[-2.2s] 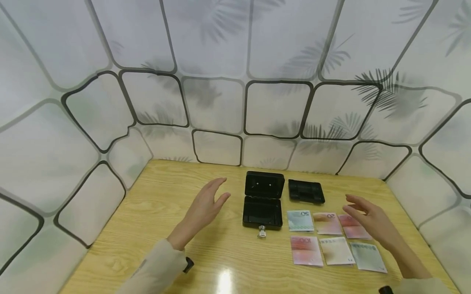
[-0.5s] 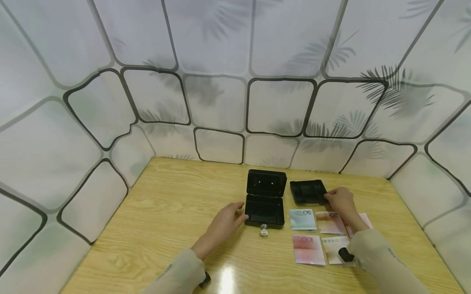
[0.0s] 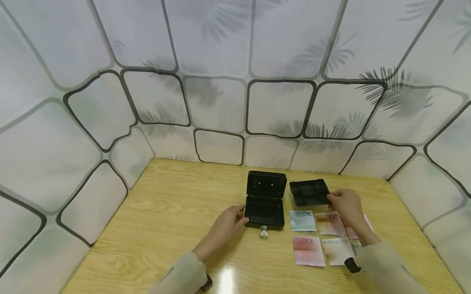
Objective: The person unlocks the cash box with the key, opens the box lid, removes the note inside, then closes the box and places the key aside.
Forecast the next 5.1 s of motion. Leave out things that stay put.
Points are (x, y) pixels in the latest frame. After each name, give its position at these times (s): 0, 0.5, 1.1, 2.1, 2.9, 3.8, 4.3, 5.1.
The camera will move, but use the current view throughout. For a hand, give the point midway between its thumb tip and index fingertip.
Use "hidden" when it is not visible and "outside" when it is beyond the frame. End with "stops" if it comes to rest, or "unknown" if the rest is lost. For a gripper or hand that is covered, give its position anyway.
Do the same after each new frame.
black plastic coin tray: (310, 193) (304, 204) (279, 209) (265, 209) stops
right hand: (327, 196) (321, 208) (297, 214) (283, 212) (281, 214) (280, 213) stops

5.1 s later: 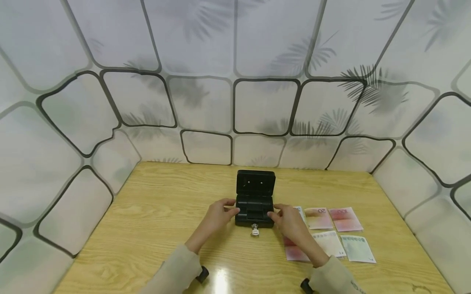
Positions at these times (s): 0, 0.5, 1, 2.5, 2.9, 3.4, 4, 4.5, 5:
black metal cash box with hinged lid: (255, 199) (255, 199) (255, 199) (255, 204) (255, 208) stops
left hand: (237, 204) (235, 179) (238, 168) (242, 183) (243, 195) (242, 206) (242, 213) stops
right hand: (271, 208) (276, 183) (274, 170) (272, 185) (272, 196) (272, 206) (270, 215) (270, 215) (265, 227)

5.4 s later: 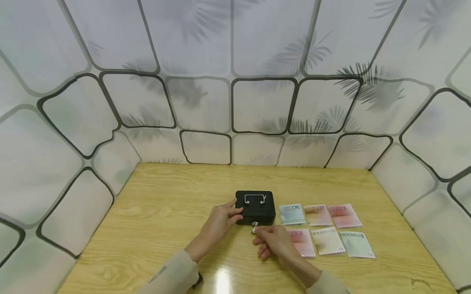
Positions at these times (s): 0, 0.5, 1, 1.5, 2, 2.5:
right hand: (254, 231) (253, 231) (254, 232) (256, 233) (257, 235) (260, 244)

